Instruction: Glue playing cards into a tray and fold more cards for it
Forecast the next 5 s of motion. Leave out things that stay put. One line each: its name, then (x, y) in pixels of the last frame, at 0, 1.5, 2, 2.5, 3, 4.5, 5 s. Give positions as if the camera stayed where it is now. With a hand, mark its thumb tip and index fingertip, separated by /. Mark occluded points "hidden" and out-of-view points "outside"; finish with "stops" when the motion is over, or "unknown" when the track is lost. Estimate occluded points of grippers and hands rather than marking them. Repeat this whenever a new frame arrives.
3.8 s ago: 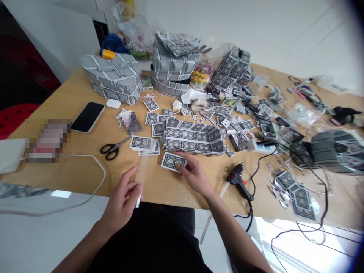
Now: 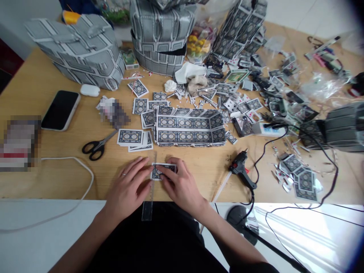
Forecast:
queen of diamonds playing card: (163, 172) (163, 172) (163, 173) (158, 173) (153, 171) stops
right hand: (164, 177)/(157, 166) (164, 177)/(156, 167) (169, 174)/(173, 156) (171, 163)/(161, 162) (166, 163)/(160, 159) (163, 182)/(158, 175) (159, 193)/(158, 177)

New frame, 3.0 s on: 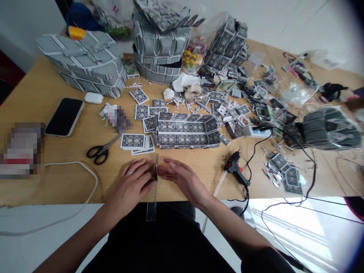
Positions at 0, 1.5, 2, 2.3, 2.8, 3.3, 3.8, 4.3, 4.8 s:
queen of diamonds playing card: (156, 172) (158, 173) (158, 173) (157, 172) (158, 174) (162, 174) (169, 174) (163, 177) (162, 194)
left hand: (153, 181)/(155, 175) (153, 181)/(156, 173) (153, 181)/(157, 173) (153, 181)/(156, 175) (152, 181)/(156, 174) (151, 182)/(156, 172) (146, 180)/(156, 171) (155, 182)/(157, 174) (160, 184)/(161, 184)
right hand: (170, 163)/(163, 160) (168, 181)/(161, 176) (165, 190)/(162, 177) (162, 179)/(161, 164) (164, 191)/(162, 175) (164, 189)/(168, 160) (169, 187)/(171, 164) (175, 175)/(162, 188) (163, 187)/(163, 183)

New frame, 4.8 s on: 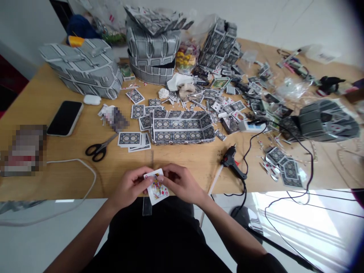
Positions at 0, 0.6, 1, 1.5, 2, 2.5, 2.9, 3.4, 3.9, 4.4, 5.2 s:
queen of diamonds playing card: (156, 187) (156, 182) (155, 182) (155, 179) (154, 178) (154, 178) (154, 179) (153, 180) (158, 177) (157, 171) (155, 169)
shallow tray made of playing cards: (183, 127) (183, 127) (183, 127) (183, 127) (183, 127) (183, 127) (183, 127) (183, 127) (183, 127) (183, 127) (175, 126)
left hand: (154, 178)/(157, 178) (154, 173)/(156, 171) (151, 173)/(155, 173) (154, 172)/(154, 169) (153, 170)/(154, 169) (153, 170)/(154, 170) (153, 170)/(154, 169) (152, 170)/(153, 170) (149, 170)/(153, 165) (150, 174)/(155, 170) (150, 174)/(153, 169)
right hand: (157, 179)/(158, 177) (160, 171)/(160, 169) (160, 172)/(159, 171) (159, 172)/(159, 170) (159, 173)/(156, 169) (159, 173)/(156, 170) (159, 173)/(156, 169) (159, 173)/(156, 170) (163, 167)/(160, 170) (182, 146)/(179, 138) (194, 145)/(190, 143)

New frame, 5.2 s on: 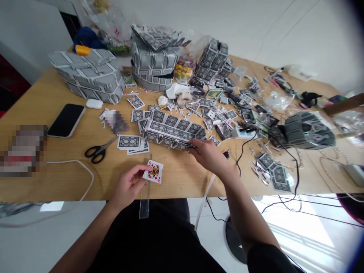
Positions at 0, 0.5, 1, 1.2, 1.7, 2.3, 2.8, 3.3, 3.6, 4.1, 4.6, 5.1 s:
queen of diamonds playing card: (153, 171) (153, 171) (151, 176) (151, 175) (151, 175) (151, 175) (151, 185) stops
shallow tray made of playing cards: (173, 130) (166, 133) (163, 140) (163, 139) (179, 131) (178, 133) (175, 138) (174, 139) (171, 139) (169, 141) (168, 142) (166, 144)
left hand: (149, 175)/(151, 171) (149, 176)/(151, 171) (145, 178)/(149, 173) (145, 179)/(149, 173) (147, 178)/(149, 173) (147, 178)/(150, 173) (142, 187)/(150, 182) (143, 186)/(150, 181) (144, 185)/(150, 181) stops
right hand: (190, 149)/(187, 147) (173, 154)/(170, 150) (179, 173)/(172, 159) (188, 168)/(180, 164) (175, 161)/(176, 158) (195, 158)/(188, 161) (163, 167)/(164, 159) (187, 149)/(184, 146) (180, 154)/(179, 150) (180, 162)/(177, 156) (195, 138)/(194, 130) (206, 140)/(201, 132)

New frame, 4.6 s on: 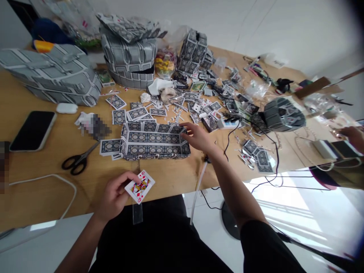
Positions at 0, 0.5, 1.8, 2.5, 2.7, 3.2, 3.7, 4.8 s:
queen of diamonds playing card: (140, 187) (140, 186) (140, 185) (140, 185) (140, 186) (142, 182) (139, 174) (145, 177)
shallow tray made of playing cards: (155, 141) (152, 144) (165, 133) (164, 121) (160, 124) (159, 119) stops
left hand: (133, 189)/(139, 183) (133, 189)/(138, 182) (133, 189)/(138, 182) (135, 187)/(138, 183) (135, 187)/(138, 184) (137, 185)/(139, 181) (138, 177)/(137, 180) (143, 188)/(136, 187)
right hand: (182, 134)/(180, 126) (191, 135)/(186, 128) (190, 131)/(191, 130) (190, 128)/(190, 128) (189, 124)/(189, 123) (185, 117)/(189, 111) (150, 163)/(155, 172) (149, 177)/(152, 176)

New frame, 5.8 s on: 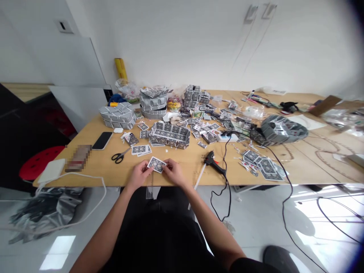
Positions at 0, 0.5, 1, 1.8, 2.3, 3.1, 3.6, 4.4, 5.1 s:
queen of diamonds playing card: (157, 165) (157, 165) (157, 166) (157, 162) (157, 153) (159, 158) (159, 158) (159, 158) (159, 161)
left hand: (155, 167)/(150, 170) (155, 167)/(152, 171) (156, 168)/(153, 173) (154, 160)/(145, 169) (147, 139)/(142, 147) (164, 122)/(163, 124) (163, 124)/(163, 125) (150, 135)/(148, 139) (153, 138)/(148, 145)
right hand: (162, 166)/(162, 165) (164, 166)/(162, 164) (163, 164)/(161, 164) (158, 160)/(162, 165) (153, 152)/(161, 156) (178, 126)/(179, 129) (178, 126)/(178, 129) (163, 150)/(161, 150) (157, 161)/(155, 152)

